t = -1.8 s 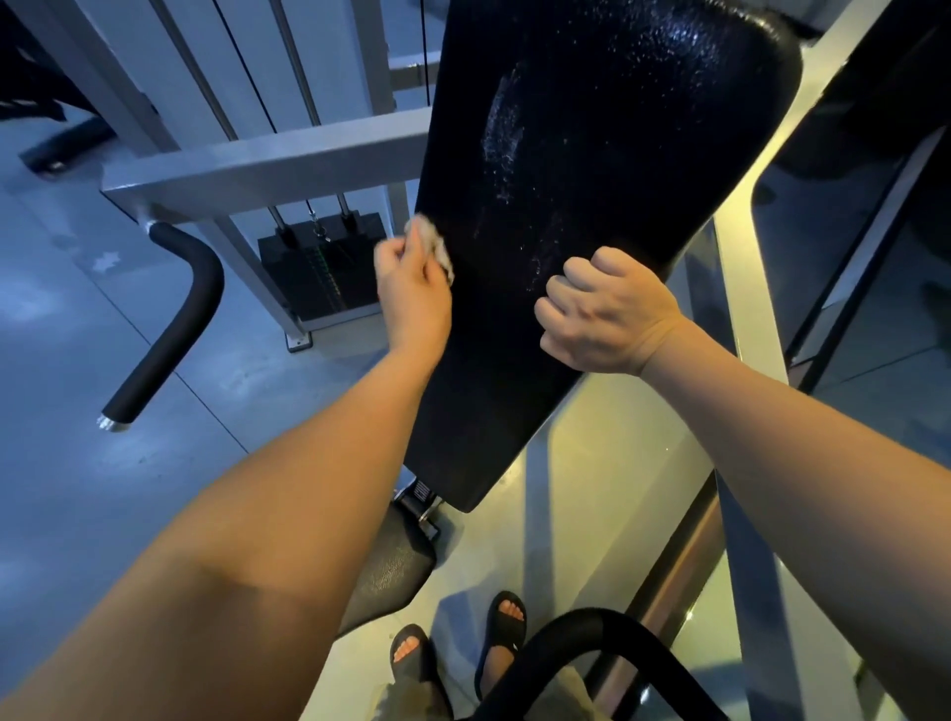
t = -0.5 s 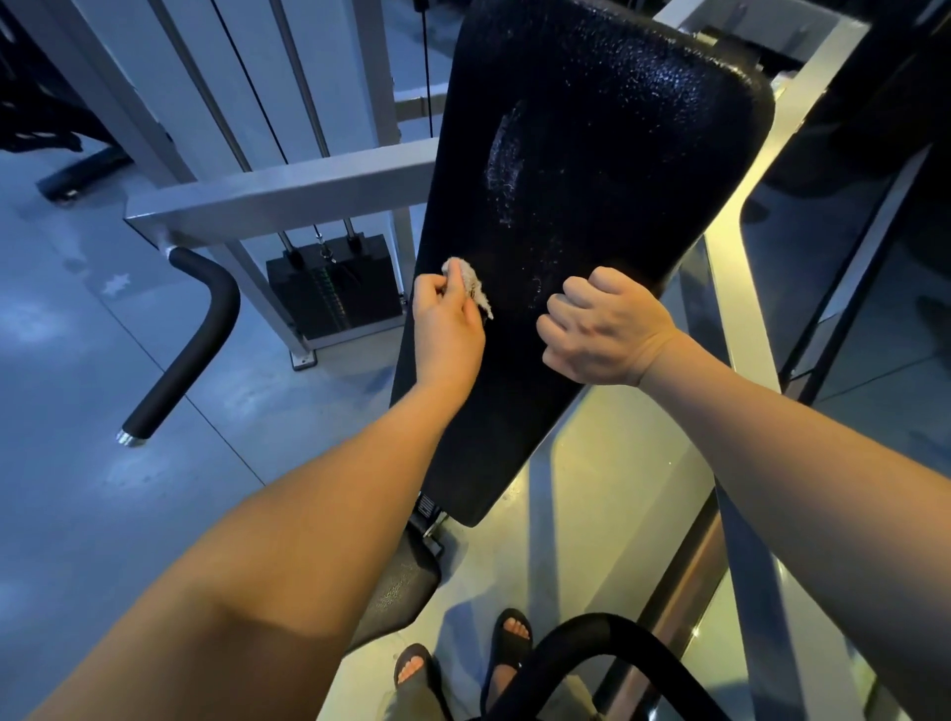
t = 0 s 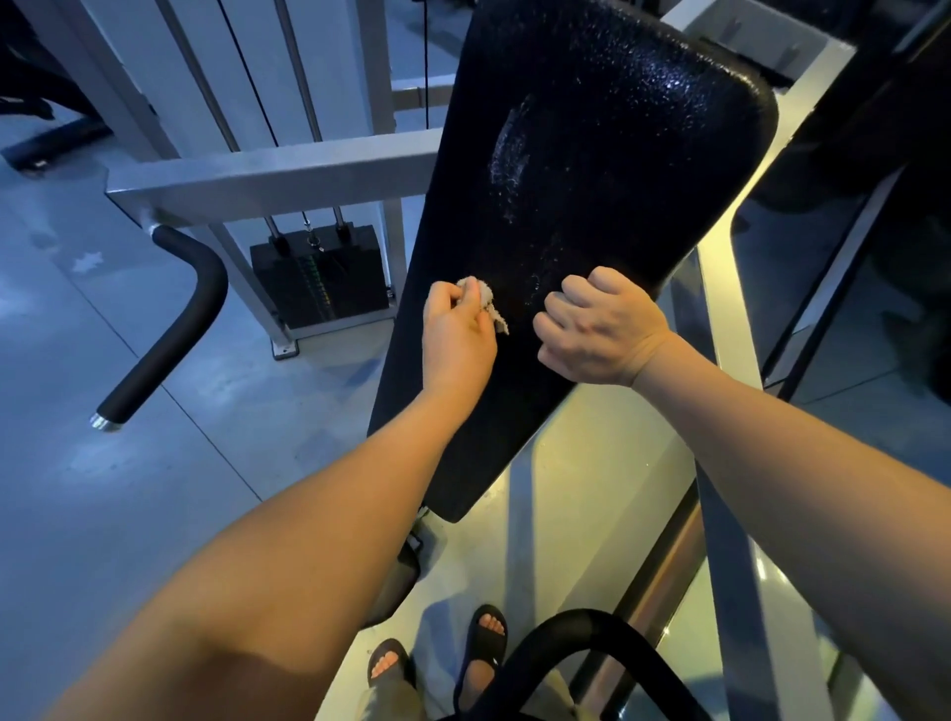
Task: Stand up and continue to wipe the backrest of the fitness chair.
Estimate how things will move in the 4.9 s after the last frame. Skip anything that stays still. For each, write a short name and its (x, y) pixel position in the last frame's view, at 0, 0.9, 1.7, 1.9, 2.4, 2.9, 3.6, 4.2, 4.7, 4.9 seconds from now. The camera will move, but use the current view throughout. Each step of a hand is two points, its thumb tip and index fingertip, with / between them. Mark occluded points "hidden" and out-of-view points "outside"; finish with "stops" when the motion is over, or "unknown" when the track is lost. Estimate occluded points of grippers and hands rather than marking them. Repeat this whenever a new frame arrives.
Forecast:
small crumpled grey cleaning cloth: (484, 300) (499, 371) (446, 453) (439, 470) (560, 414) (560, 377) (625, 286) (565, 344) (545, 395) (624, 343)
left hand: (477, 297)/(479, 301) (492, 367)/(493, 376) (437, 451)/(451, 440) (401, 493)/(454, 459) (485, 407)/(498, 365) (516, 391)/(470, 301) (527, 392)/(471, 303) (518, 399)/(470, 302) (493, 397)/(473, 301) (501, 397)/(470, 301)
right hand: (543, 321)/(572, 325) (543, 324)/(573, 325) (442, 439)/(457, 462) (436, 447)/(468, 445) (566, 413)/(580, 403) (536, 411)/(532, 381) (616, 320)/(619, 289) (554, 374)/(548, 342) (564, 432)/(542, 401) (632, 357)/(629, 334)

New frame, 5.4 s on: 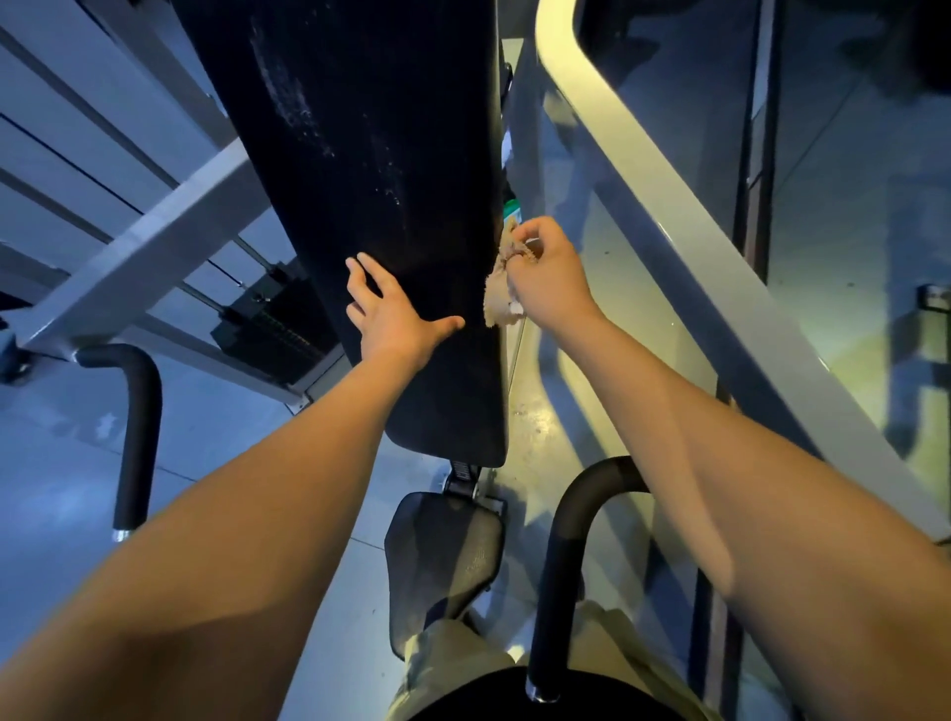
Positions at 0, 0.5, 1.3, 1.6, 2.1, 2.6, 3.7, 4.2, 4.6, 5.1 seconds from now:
small crumpled grey cleaning cloth: (502, 287) (502, 343) (504, 347) (488, 269) (483, 171) (482, 137) outside (446, 62) (439, 131) (429, 311)
left hand: (461, 318)/(360, 253) (463, 318)/(359, 257) (460, 314)/(359, 258) (463, 317)/(357, 254) (457, 306)/(363, 256) (463, 286)/(358, 258) (463, 288)/(360, 256) (454, 308)/(362, 259) (389, 312)/(351, 263) (402, 360)/(351, 295)
right hand: (518, 261)/(513, 249) (510, 346)/(509, 315) (518, 351)/(504, 343) (504, 270)/(498, 263) (496, 164)/(497, 153) (493, 132)/(478, 120) (460, 60)/outside (465, 123)/(430, 40) (470, 172)/(436, 96) (441, 328)/(426, 305)

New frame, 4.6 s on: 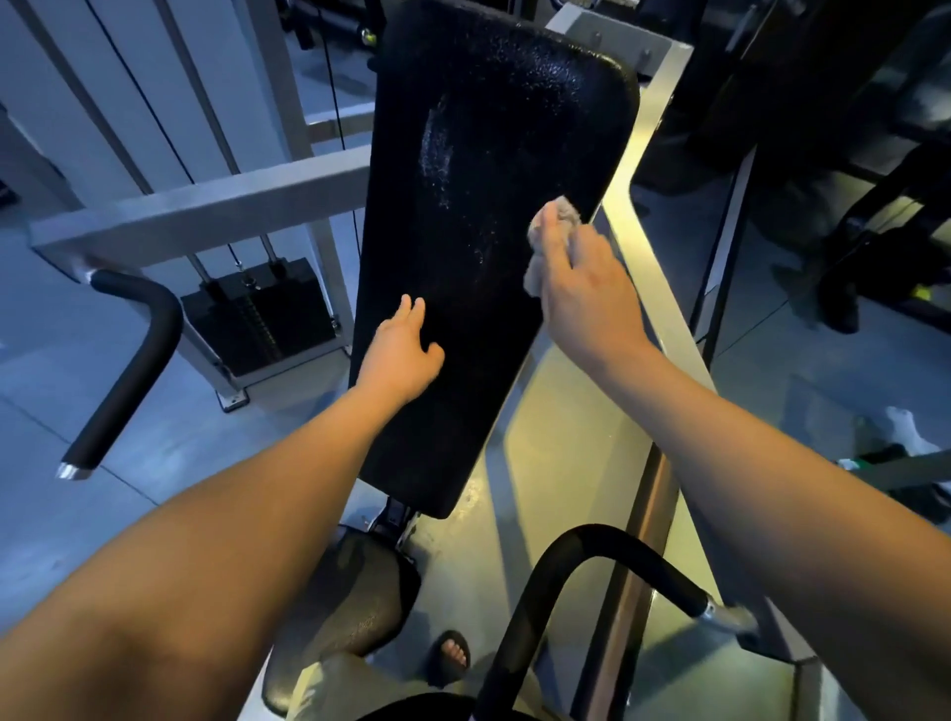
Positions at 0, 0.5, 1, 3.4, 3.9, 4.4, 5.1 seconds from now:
small crumpled grey cleaning cloth: (550, 230) (466, 356) (447, 295) (380, 276) (397, 230) (442, 275) (469, 233)
left hand: (435, 345)/(415, 293) (420, 389)/(394, 318) (415, 384)/(395, 315) (384, 332)/(353, 314) (396, 331)/(350, 309) (426, 288)/(346, 201) (436, 285)/(352, 209)
right hand: (559, 266)/(559, 208) (473, 374)/(463, 350) (456, 309)/(446, 294) (389, 298)/(383, 262) (409, 242)/(403, 232) (449, 285)/(443, 270) (480, 233)/(478, 230)

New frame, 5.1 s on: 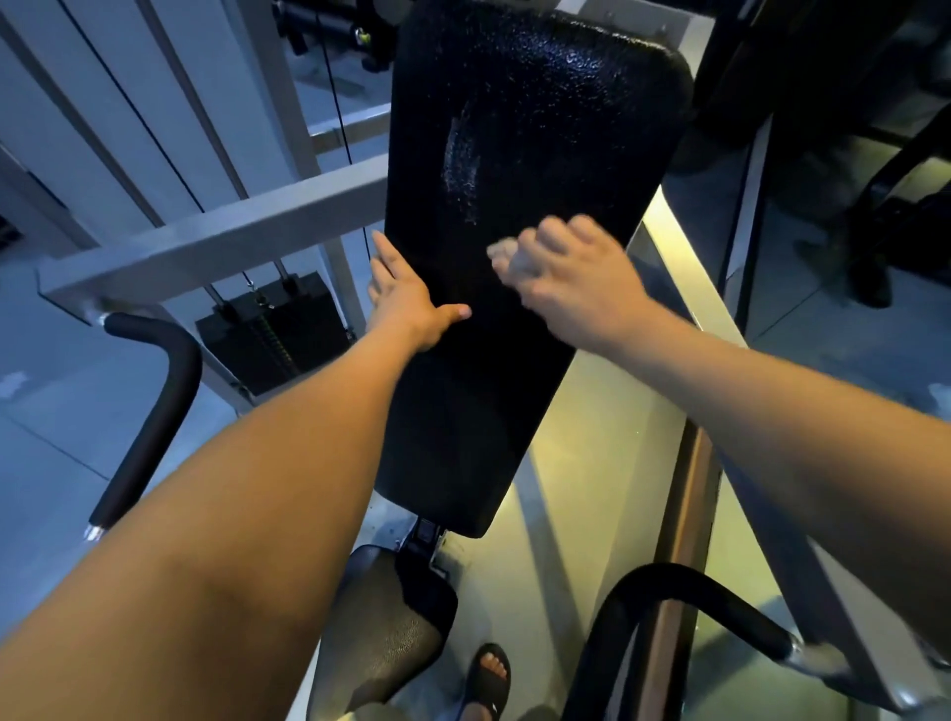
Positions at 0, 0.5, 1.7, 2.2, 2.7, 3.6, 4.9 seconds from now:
small crumpled grey cleaning cloth: (505, 254) (533, 210) (554, 255) (572, 289) (597, 225) (614, 74) (536, 135)
left hand: (465, 306)/(372, 232) (464, 307)/(371, 239) (465, 308)/(377, 250) (531, 294)/(408, 259) (526, 291)/(410, 260) (524, 290)/(407, 263) (531, 285)/(408, 264)
right hand: (520, 255)/(513, 248) (554, 239)/(535, 202) (567, 286)/(552, 249) (593, 306)/(570, 279) (625, 243)/(598, 216) (635, 126)/(620, 52) (548, 178)/(529, 137)

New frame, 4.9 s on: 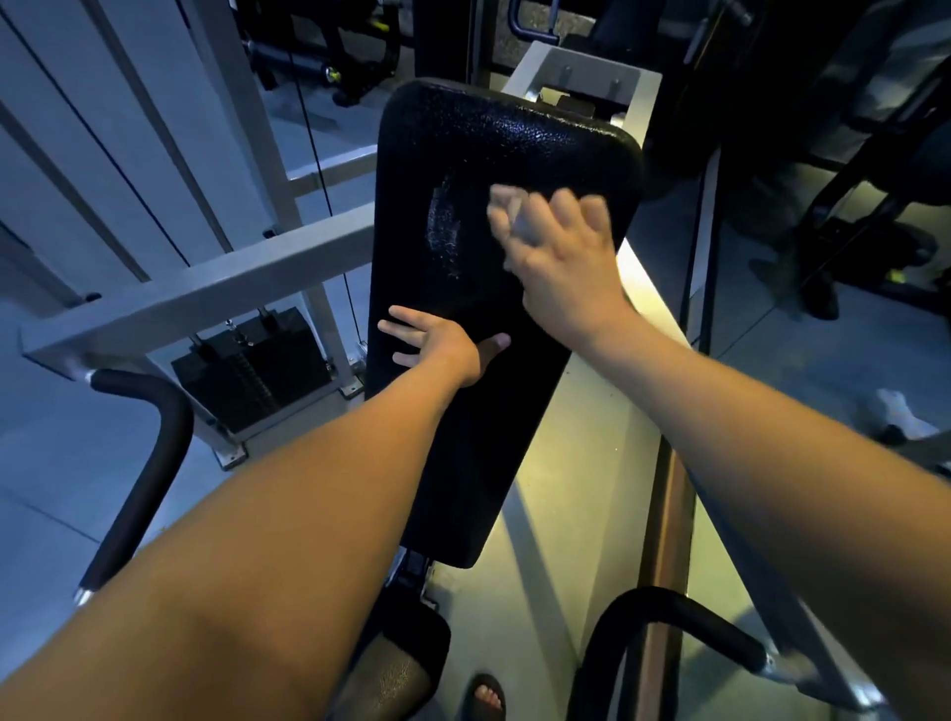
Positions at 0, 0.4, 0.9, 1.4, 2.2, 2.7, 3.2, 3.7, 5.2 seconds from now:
small crumpled grey cleaning cloth: (510, 205) (513, 178) (495, 229) (442, 362) (371, 452) (419, 420) (450, 438) (457, 400) (463, 240)
left hand: (511, 330)/(394, 314) (508, 331)/(393, 313) (503, 341)/(391, 310) (426, 353)/(433, 338) (338, 417)/(361, 448) (369, 385)/(389, 386) (439, 411)/(437, 423) (429, 384)/(457, 390) (412, 332)/(361, 248)
right hand: (522, 242)/(504, 206) (526, 224)/(510, 171) (507, 270)/(491, 228) (463, 361)/(451, 316) (425, 392)/(437, 447) (448, 397)/(475, 359) (454, 414)/(454, 397) (440, 398)/(456, 386) (470, 279)/(463, 238)

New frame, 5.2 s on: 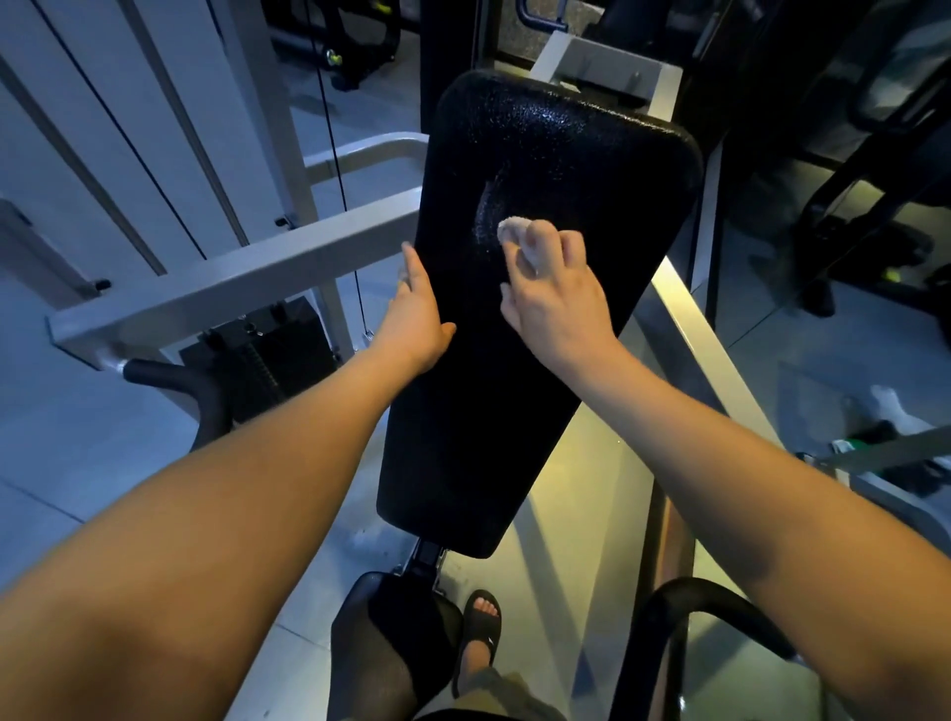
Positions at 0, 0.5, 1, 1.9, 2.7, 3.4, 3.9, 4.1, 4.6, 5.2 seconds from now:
small crumpled grey cleaning cloth: (516, 235) (534, 182) (495, 244) (501, 156) (471, 165) (485, 250) (528, 307) (508, 321) (469, 255) (439, 282)
left hand: (452, 325)/(404, 240) (464, 329)/(403, 238) (458, 330)/(404, 239) (456, 330)/(403, 243) (459, 328)/(400, 240) (458, 329)/(400, 244) (441, 303)/(428, 279) (484, 316)/(478, 289) (464, 259)/(479, 270) (415, 321)/(407, 263)
right hand: (521, 274)/(515, 233) (544, 229)/(533, 179) (510, 266)/(504, 249) (510, 172)/(512, 160) (482, 188)/(479, 175) (513, 268)/(501, 259) (523, 287)/(510, 264) (503, 292)/(509, 282) (478, 289)/(481, 263) (460, 304)/(449, 273)

